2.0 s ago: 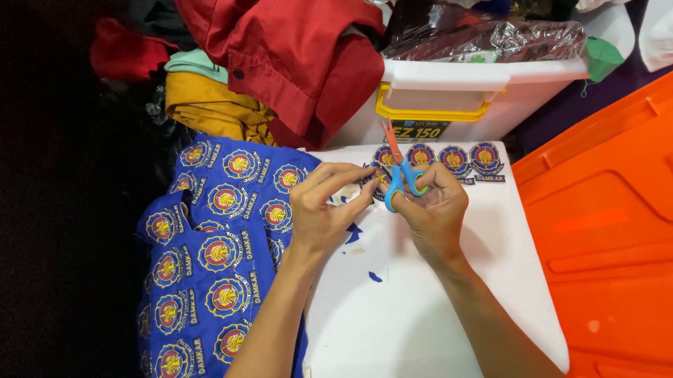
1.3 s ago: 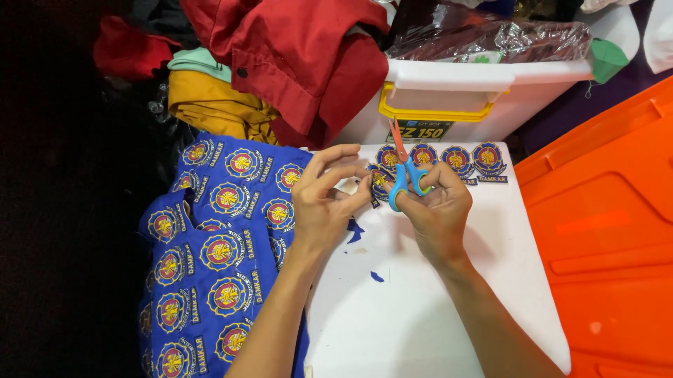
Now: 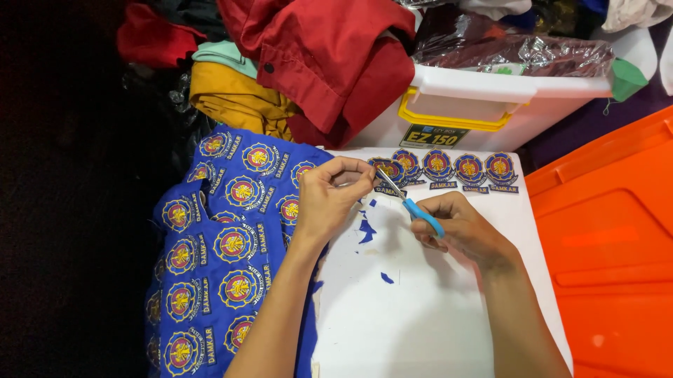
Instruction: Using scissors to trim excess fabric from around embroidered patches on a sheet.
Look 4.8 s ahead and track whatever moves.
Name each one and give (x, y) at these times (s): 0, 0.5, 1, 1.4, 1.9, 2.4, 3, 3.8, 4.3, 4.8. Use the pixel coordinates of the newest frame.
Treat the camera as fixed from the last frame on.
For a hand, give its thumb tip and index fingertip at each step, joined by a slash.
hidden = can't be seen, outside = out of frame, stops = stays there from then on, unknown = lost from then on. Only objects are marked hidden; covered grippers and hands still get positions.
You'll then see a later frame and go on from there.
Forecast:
blue-handled scissors: (411, 205) (410, 205) (448, 175) (448, 163) (439, 167) (410, 208) (406, 208) (433, 169) (404, 188) (395, 194)
embroidered DAMKAR patch: (388, 174) (388, 174) (392, 175) (416, 196) (409, 202) (385, 162) (385, 159) (403, 179) (366, 151) (361, 147)
left hand: (379, 175)/(373, 170) (374, 177)/(373, 170) (378, 179)/(375, 173) (386, 211)/(392, 208) (397, 201)/(398, 186) (373, 170)/(367, 155) (376, 176)/(367, 163) (399, 200)/(393, 173) (373, 168)/(361, 150) (369, 163)/(360, 149)
right hand: (409, 226)/(424, 241) (406, 227)/(426, 239) (434, 200)/(453, 211) (431, 183)/(464, 192) (419, 187)/(446, 196) (404, 235)/(423, 243) (402, 232)/(416, 243) (417, 188)/(452, 193) (400, 203)/(425, 207) (387, 210)/(422, 211)

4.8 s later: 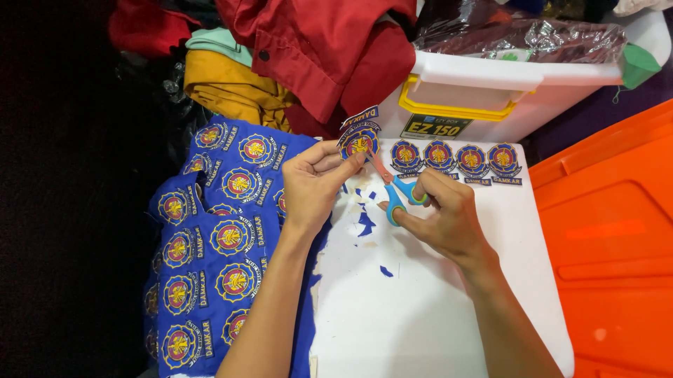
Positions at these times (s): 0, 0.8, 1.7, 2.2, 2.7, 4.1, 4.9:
blue-handled scissors: (393, 187) (393, 189) (388, 188) (386, 185) (386, 185) (396, 181) (434, 160)
embroidered DAMKAR patch: (359, 139) (366, 144) (362, 139) (359, 134) (359, 136) (352, 135) (399, 156)
left hand: (367, 156)/(358, 141) (368, 158)/(360, 141) (367, 156)/(361, 142) (365, 154)/(361, 145) (362, 153)/(360, 146) (359, 148)/(357, 147) (395, 168)/(390, 159)
right hand: (386, 204)/(422, 205) (388, 208)/(421, 207) (385, 211)/(411, 211) (381, 207)/(402, 209) (384, 208)/(407, 208) (390, 196)/(414, 202) (410, 176)/(439, 193)

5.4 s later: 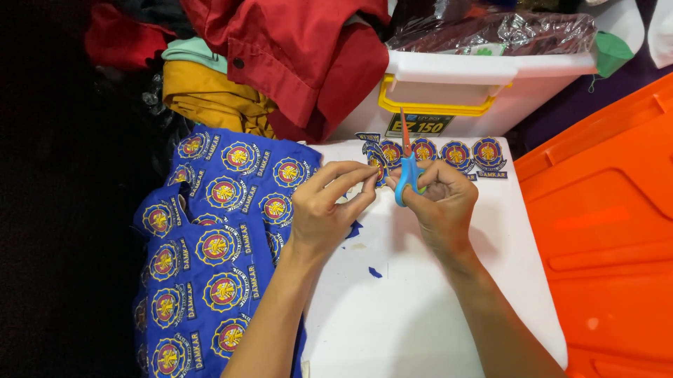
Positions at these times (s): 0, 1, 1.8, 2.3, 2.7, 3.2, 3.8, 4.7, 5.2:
blue-handled scissors: (408, 163) (407, 163) (404, 164) (402, 164) (414, 167) (394, 204) (395, 204) (417, 165) (409, 164)
embroidered DAMKAR patch: (375, 161) (374, 163) (371, 169) (367, 170) (355, 165) (347, 160) (349, 161) (367, 171) (373, 176)
left hand: (374, 172)/(377, 173) (373, 173)/(376, 173) (371, 180)/(369, 176) (371, 183)/(368, 174) (360, 177)/(356, 167) (353, 174)/(350, 165) (354, 175)/(350, 166) (371, 182)/(362, 169) (382, 188)/(373, 174)
right hand: (392, 185)/(415, 194) (395, 189)/(414, 194) (393, 189)/(409, 193) (393, 191)/(409, 194) (399, 192)/(421, 202) (393, 232)/(417, 238) (392, 230)/(416, 236) (397, 187)/(429, 194) (397, 188)/(428, 193)

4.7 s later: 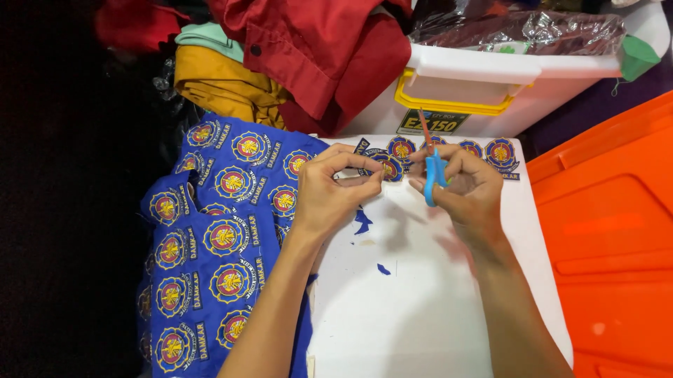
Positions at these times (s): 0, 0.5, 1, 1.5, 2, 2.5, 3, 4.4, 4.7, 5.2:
blue-handled scissors: (433, 161) (425, 160) (421, 162) (423, 161) (419, 163) (423, 161) (419, 163) (417, 162) (415, 162) (409, 204)
embroidered DAMKAR patch: (383, 165) (388, 170) (388, 171) (390, 170) (386, 169) (388, 170) (384, 169) (387, 171) (386, 170) (368, 157)
left hand: (386, 177)/(377, 163) (397, 183)/(389, 169) (392, 181)/(385, 172) (394, 184)/(387, 170) (393, 183)/(387, 172) (390, 184)/(385, 173) (390, 182)/(385, 173) (391, 181)/(386, 174) (387, 181)/(383, 175) (371, 168)/(368, 161)
right hand: (412, 182)/(444, 191) (411, 184)/(443, 190) (406, 189)/(436, 191) (410, 187)/(439, 189) (404, 190)/(434, 190) (409, 189)/(436, 190) (404, 193)/(432, 191) (405, 191)/(435, 190) (404, 190)/(433, 191) (404, 229)/(429, 238)

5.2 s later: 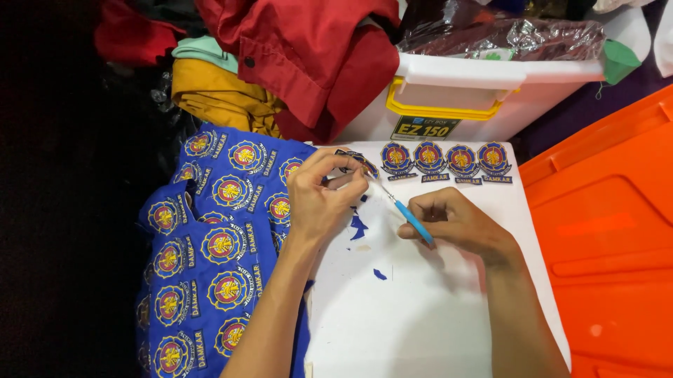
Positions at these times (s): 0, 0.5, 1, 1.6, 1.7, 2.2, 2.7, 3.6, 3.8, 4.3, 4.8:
blue-handled scissors: (402, 208) (399, 201) (399, 203) (414, 165) (415, 165) (408, 168) (402, 170) (405, 209) (401, 207) (402, 204) (418, 162)
embroidered DAMKAR patch: (360, 163) (358, 162) (360, 163) (380, 173) (381, 173) (376, 166) (373, 167) (361, 163) (359, 162) (362, 161) (378, 169)
left hand: (363, 174)/(360, 167) (363, 174)/(359, 168) (362, 174)/(358, 168) (381, 182)/(375, 173) (382, 183)/(375, 172) (382, 182)/(376, 172) (380, 184)/(376, 174) (368, 177)/(363, 169) (365, 176)/(360, 169) (363, 175)/(360, 168) (379, 180)/(376, 163)
right hand: (397, 233)/(422, 241) (396, 223)/(415, 238) (398, 224)/(417, 239) (404, 192)/(434, 194) (402, 190)/(434, 195) (395, 195)/(424, 196) (395, 197)/(423, 197) (400, 237)/(427, 244) (397, 235)/(423, 245) (397, 227)/(419, 242) (404, 188)/(435, 191)

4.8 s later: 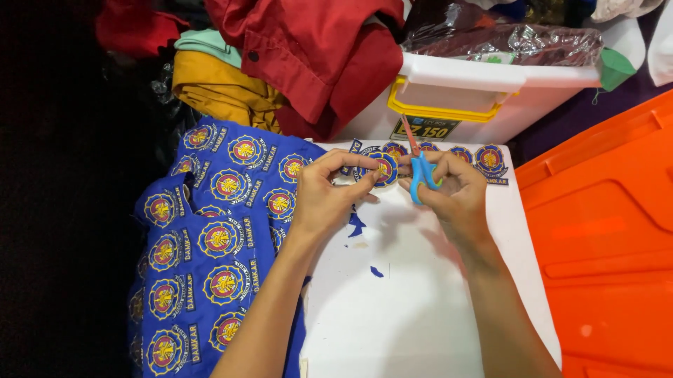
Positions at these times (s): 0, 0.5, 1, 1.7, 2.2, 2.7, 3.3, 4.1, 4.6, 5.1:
blue-handled scissors: (419, 161) (421, 159) (416, 160) (420, 160) (423, 156) (432, 153) (409, 172) (419, 160) (408, 163) (405, 164)
embroidered DAMKAR patch: (379, 167) (391, 173) (390, 179) (392, 191) (401, 194) (403, 194) (369, 165) (389, 168) (381, 164) (377, 170)
left hand: (380, 178)/(377, 161) (390, 172)/(390, 162) (387, 177)/(389, 174) (387, 184)/(386, 186) (390, 191)/(387, 185) (393, 195)/(381, 171) (363, 161)/(355, 143) (386, 176)/(386, 167) (382, 171)/(385, 166) (374, 170)/(375, 171)
right hand: (403, 186)/(434, 190) (406, 180)/(437, 190) (404, 187)/(430, 191) (407, 186)/(430, 189) (412, 181)/(438, 188) (421, 179)/(448, 188) (411, 192)/(430, 187) (406, 187)/(433, 189) (397, 192)/(424, 192) (406, 192)/(428, 193)

